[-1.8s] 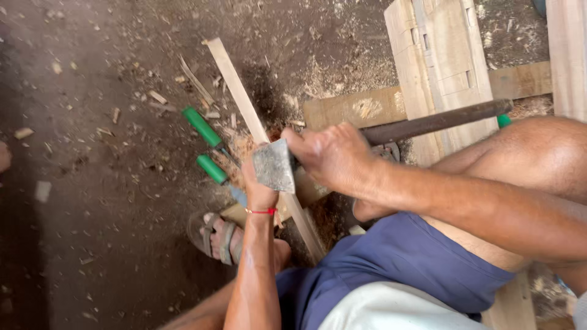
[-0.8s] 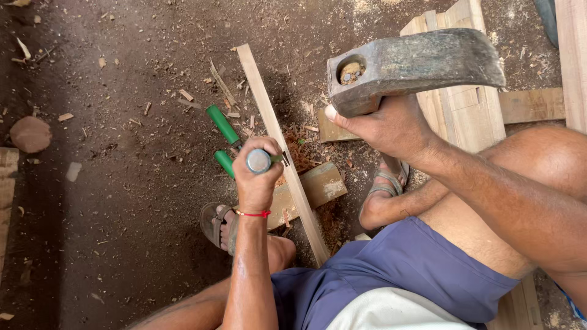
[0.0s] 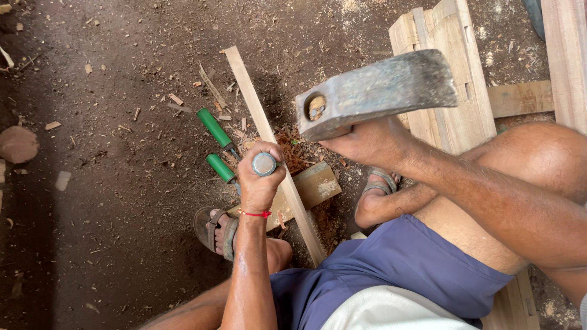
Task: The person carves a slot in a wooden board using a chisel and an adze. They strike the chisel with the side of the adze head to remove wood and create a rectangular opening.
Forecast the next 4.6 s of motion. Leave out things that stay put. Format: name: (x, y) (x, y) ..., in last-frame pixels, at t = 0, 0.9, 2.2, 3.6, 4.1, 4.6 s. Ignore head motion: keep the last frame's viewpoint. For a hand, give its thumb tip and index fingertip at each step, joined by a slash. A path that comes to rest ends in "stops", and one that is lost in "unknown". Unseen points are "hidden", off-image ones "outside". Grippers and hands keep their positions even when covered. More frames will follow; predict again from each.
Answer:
steel adze with dark wooden handle: (376, 101) (345, 149) (386, 93) (353, 147) stops
wide-blade chisel with green handle: (266, 164) hidden (239, 148) hidden hidden (269, 162)
left hand: (284, 170)/(277, 160) (295, 152)/(292, 147) (261, 145)/(246, 139) (305, 160)/(297, 150) (297, 162)/(292, 145) (297, 163)/(285, 155)
right hand: (319, 141)/(322, 118) (289, 160)/(300, 143) (323, 130)/(328, 117) (306, 165)/(309, 152) (304, 153)/(303, 139) (318, 171)/(303, 144)

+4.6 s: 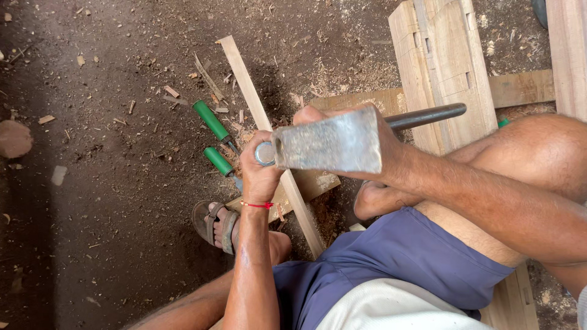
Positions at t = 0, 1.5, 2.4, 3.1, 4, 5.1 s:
steel adze with dark wooden handle: (349, 138) (370, 92) (374, 87) (362, 80) (402, 144) (406, 63)
wide-blade chisel with green handle: (265, 153) (224, 115) stops
long narrow chisel with green handle: (218, 129) (230, 133) (209, 106) (226, 148) (276, 152) (255, 143)
left hand: (294, 154)/(282, 145) (223, 97)/(205, 94) (215, 99)/(202, 95) (249, 141)/(231, 141) (305, 160)/(294, 148) (283, 139)/(270, 142)
right hand: (316, 163)/(300, 135) (331, 101)/(335, 96) (339, 95)/(340, 88) (329, 93)/(327, 93) (313, 146)/(325, 134) (330, 121)/(340, 103)

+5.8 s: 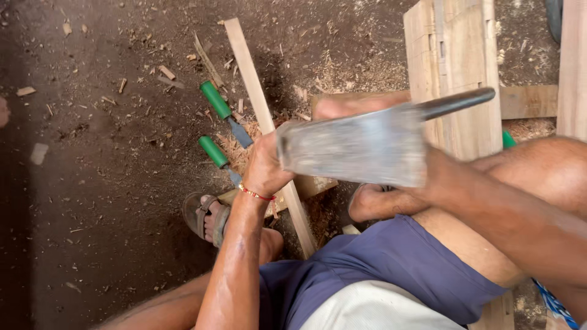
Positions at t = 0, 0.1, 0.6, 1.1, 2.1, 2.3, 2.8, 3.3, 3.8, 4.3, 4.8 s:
steel adze with dark wooden handle: (371, 138) (368, 127) (366, 143) (406, 171) (371, 136) (371, 132) (367, 131) (377, 76) (371, 136) (373, 149) (423, 118)
long narrow chisel with green handle: (269, 139) (271, 138) (277, 135) (247, 118) (281, 128) (281, 128) (271, 127) (239, 132) (270, 135) (278, 145) (243, 113)
left hand: (313, 156)/(306, 131) (313, 154)/(310, 136) (299, 139)/(290, 127) (281, 123)/(248, 99) (320, 141)/(309, 126) (317, 142)/(307, 124) (297, 136)/(290, 121) (265, 140)/(251, 124) (298, 145)/(286, 130) (304, 146)/(297, 133) (269, 126)/(255, 112)
right hand: (315, 139)/(329, 131) (310, 137)/(324, 130) (307, 154)/(322, 148) (338, 191)/(352, 182) (325, 149)/(329, 136) (316, 146)/(323, 139) (315, 135)/(325, 122) (334, 115)/(330, 93) (312, 137)/(319, 126) (322, 153)/(329, 139) (338, 115)/(355, 111)

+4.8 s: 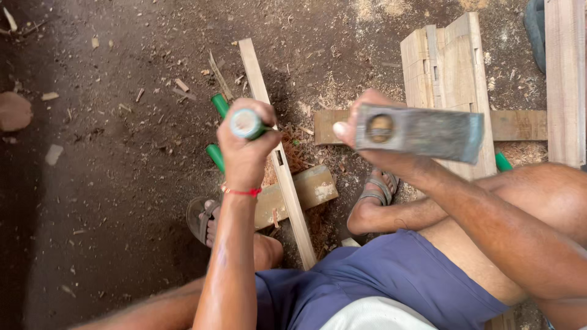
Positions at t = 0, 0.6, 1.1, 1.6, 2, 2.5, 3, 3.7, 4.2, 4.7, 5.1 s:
steel adze with dark wooden handle: (413, 133) (412, 87) (412, 89) (397, 107) (383, 118) (365, 162) (354, 142) (357, 183) (348, 155) (365, 148) (364, 158)
long narrow chisel with green handle: (252, 126) (239, 135) (248, 131) (248, 145) (276, 151) (277, 148) (267, 146) (267, 165) (266, 148) (265, 132) (269, 138)
left hand: (275, 138)/(264, 125) (260, 136)/(243, 123) (267, 138)/(257, 117) (272, 159)/(264, 145) (289, 162)/(290, 154) (306, 163)/(298, 149) (296, 151)/(293, 134) (299, 171)/(291, 153) (298, 153)/(292, 139) (284, 149)/(281, 136) (317, 168)/(312, 151)
right hand: (337, 130)/(352, 126) (365, 85)/(382, 81) (357, 90)/(372, 86) (331, 109)/(343, 107) (328, 132)/(336, 125) (316, 164)/(331, 149) (319, 142)/(316, 133) (306, 177)/(322, 162) (307, 167)/(317, 142) (316, 162)/(334, 141) (308, 158)/(329, 148)

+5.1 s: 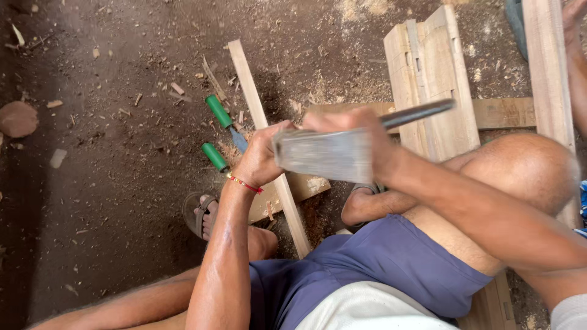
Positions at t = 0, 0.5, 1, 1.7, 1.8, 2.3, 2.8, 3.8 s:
steel adze with dark wooden handle: (347, 145) (344, 133) (359, 117) (365, 110) (367, 110) (367, 112) (367, 115) (337, 127)
wide-blade chisel with green handle: (227, 123) (227, 123) (227, 123) (227, 123) (227, 123) (236, 118) (252, 69) hidden
long narrow chisel with green handle: (262, 132) (268, 137) (207, 127) (218, 137) stops
left hand: (307, 159)/(302, 143) (291, 146)/(288, 132) (198, 103)/(181, 108) (216, 134)/(192, 128) (217, 136)/(195, 129) (233, 130)/(213, 123) (251, 92)/(237, 88) (292, 171)/(288, 151)
right hand: (295, 148)/(314, 137) (307, 147)/(316, 131) (322, 117)/(327, 114) (333, 108)/(336, 103) (332, 107)/(335, 103) (334, 107)/(336, 103) (325, 109)/(325, 106) (303, 131)/(290, 118)

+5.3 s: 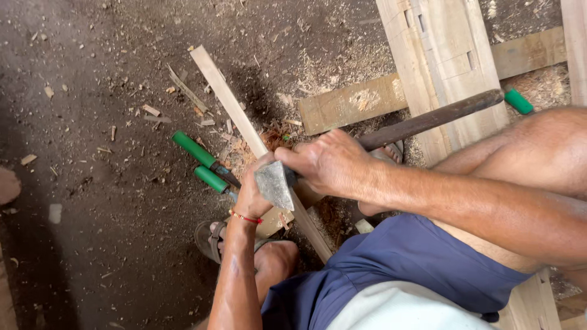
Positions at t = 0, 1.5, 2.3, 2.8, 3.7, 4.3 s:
steel adze with dark wooden handle: (349, 151) (413, 102) (336, 147) (326, 164) (357, 92) (342, 140)
wide-blade chisel with green handle: hidden (217, 194) (267, 178) (248, 184) (206, 196) (251, 192)
left hand: (290, 182)/(283, 170) (246, 181)/(211, 174) (283, 186)/(274, 175) (291, 182)/(285, 172) (232, 191)/(203, 182) (268, 197)/(260, 191)
right hand: (309, 166)/(295, 155) (315, 164)/(323, 142) (321, 203)/(278, 188) (301, 200)/(282, 180) (304, 159)/(303, 123) (304, 186)/(293, 163)

